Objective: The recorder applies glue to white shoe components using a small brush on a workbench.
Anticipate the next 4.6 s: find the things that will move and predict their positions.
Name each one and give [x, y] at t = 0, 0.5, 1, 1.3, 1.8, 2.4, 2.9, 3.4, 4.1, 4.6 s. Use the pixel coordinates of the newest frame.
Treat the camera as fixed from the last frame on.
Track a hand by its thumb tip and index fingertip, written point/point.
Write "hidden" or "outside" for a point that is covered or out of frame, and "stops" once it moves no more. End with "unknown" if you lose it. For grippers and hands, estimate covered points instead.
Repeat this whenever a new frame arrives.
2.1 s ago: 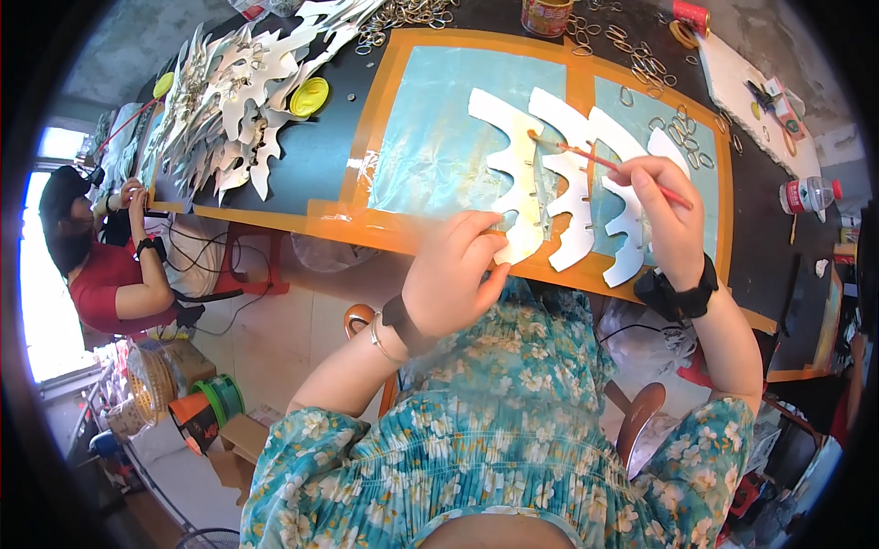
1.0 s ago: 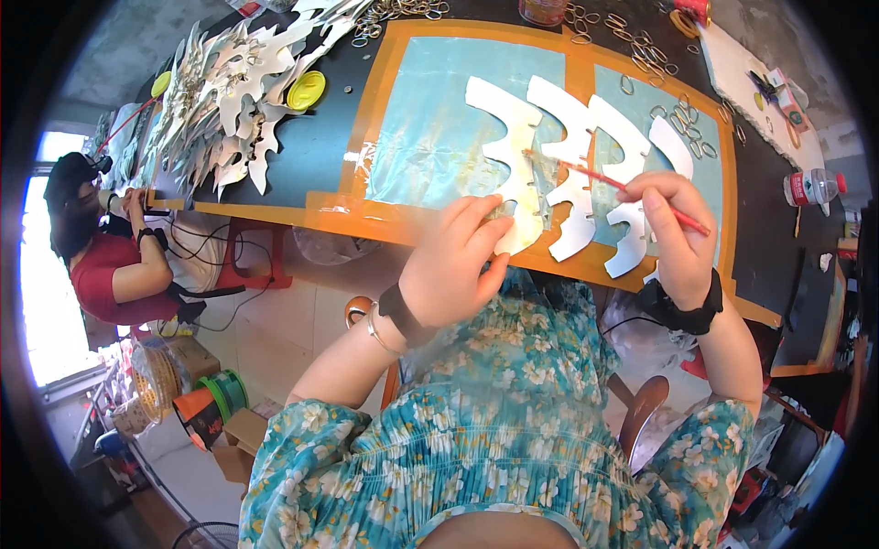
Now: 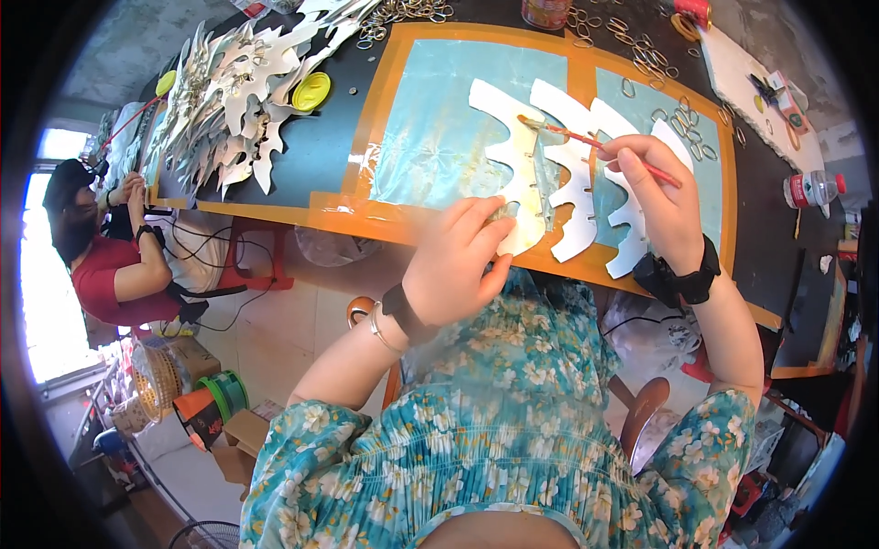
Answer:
small red-handled brush: [602, 147] [604, 155] [604, 168] [617, 232] [613, 238] [616, 251] [615, 260] [621, 272] stops
right hand: [629, 157]/[611, 156] [630, 168]/[613, 169] [633, 177]/[615, 181] [648, 234]/[633, 238] [644, 243]/[628, 245] [648, 260]/[633, 264] [648, 270]/[631, 275] [654, 286]/[641, 286] [654, 276]/[639, 275] [655, 278]/[638, 279]

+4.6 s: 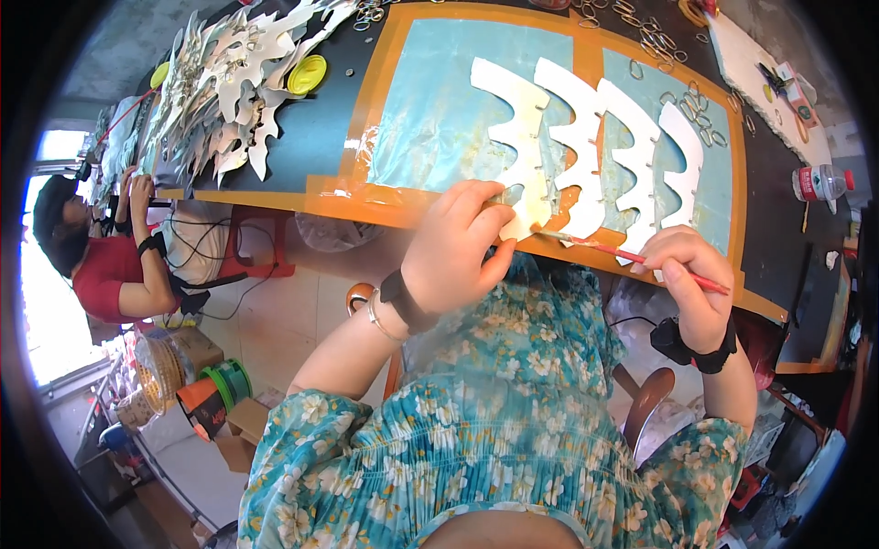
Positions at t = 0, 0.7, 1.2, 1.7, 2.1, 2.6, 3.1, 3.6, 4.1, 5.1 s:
small red-handled brush: [632, 257] [639, 232] [640, 229] [630, 221] [634, 246] [627, 243] [625, 237] [627, 246] [639, 235] [626, 246]
right hand: [665, 268]/[647, 269] [668, 247]/[650, 249] [667, 244]/[651, 245] [663, 239]/[647, 242] [673, 251]/[653, 254] [667, 247]/[649, 251] [669, 235]/[650, 239] [671, 244]/[652, 248] [681, 240]/[662, 241] [668, 253]/[650, 256]

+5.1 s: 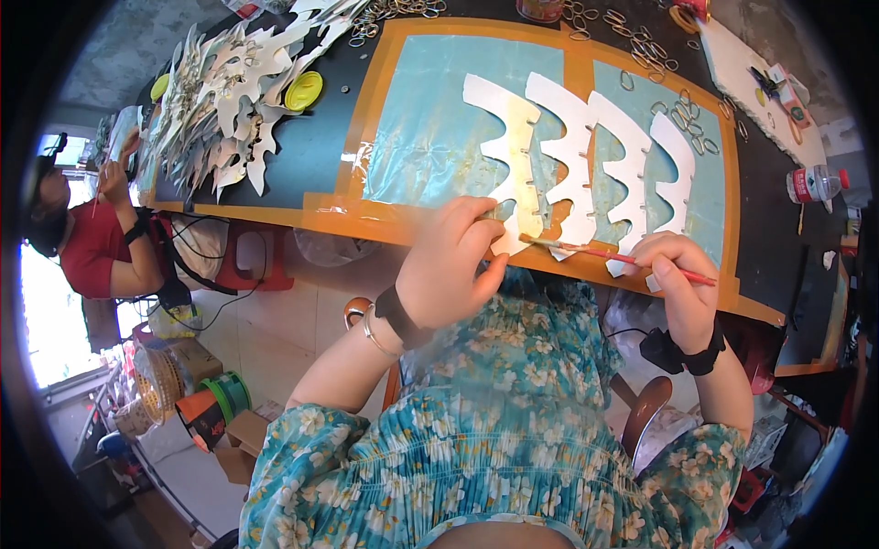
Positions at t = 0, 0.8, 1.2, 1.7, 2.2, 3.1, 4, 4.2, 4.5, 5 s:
small red-handled brush: [619, 257] [615, 199] [625, 226] [622, 213] [618, 208] [619, 197] [622, 200] [602, 154] [610, 177] [597, 137]
right hand: [661, 263]/[643, 267] [650, 219]/[632, 215] [656, 242]/[636, 238] [648, 231]/[631, 228] [645, 227]/[629, 227] [647, 217]/[629, 215] [642, 206]/[624, 203] [623, 174]/[609, 168] [627, 191]/[610, 183] [617, 148]/[601, 144]

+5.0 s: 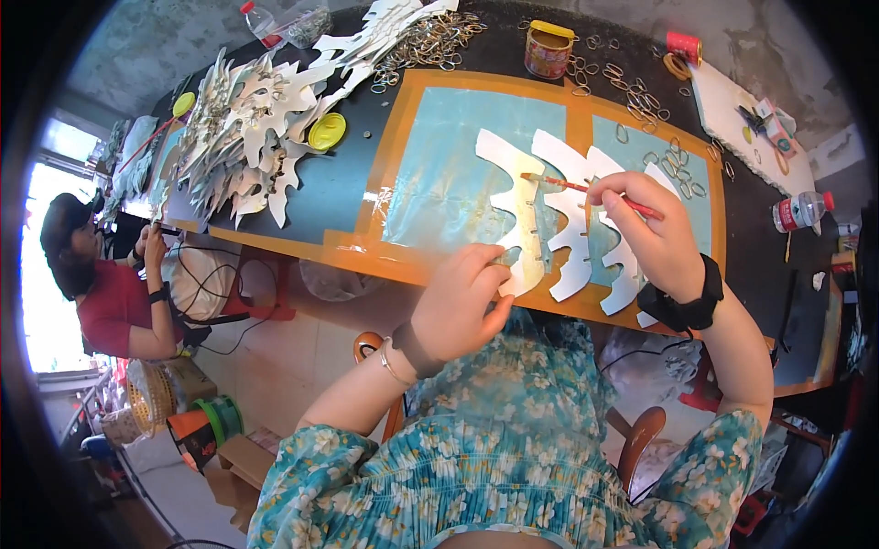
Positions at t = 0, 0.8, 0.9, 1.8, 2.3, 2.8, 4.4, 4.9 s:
small red-handled brush: [593, 191] [600, 166] [599, 166] [595, 178] [595, 203] [609, 203] [598, 196] [579, 199]
right hand: [610, 200]/[597, 196] [605, 179]/[593, 176] [607, 178]/[594, 174] [608, 196]/[597, 186] [613, 220]/[602, 210] [622, 225]/[612, 216] [609, 218]/[601, 207] [589, 217]/[584, 207]

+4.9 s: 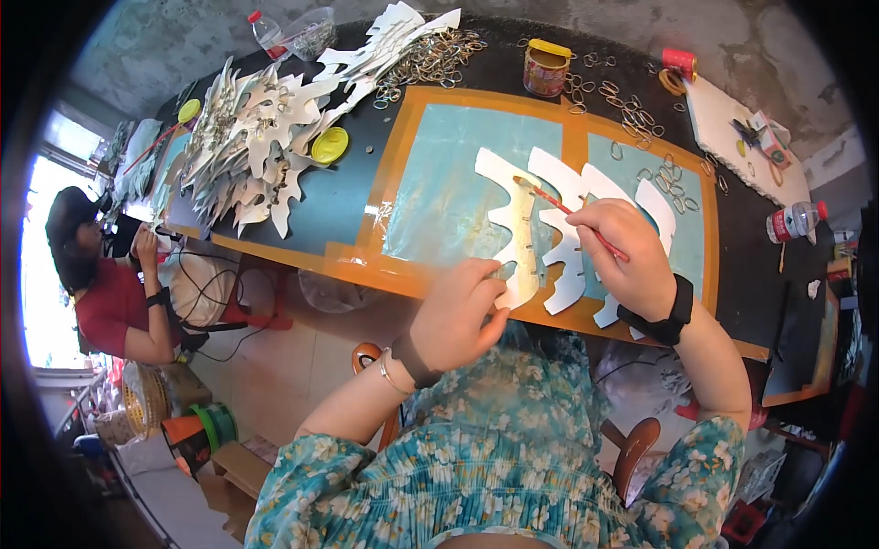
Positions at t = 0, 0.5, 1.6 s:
small red-handled brush: [573, 215] [580, 193] [589, 226]
right hand: [583, 233]/[577, 223] [587, 212]/[583, 200] [604, 240]/[598, 233]

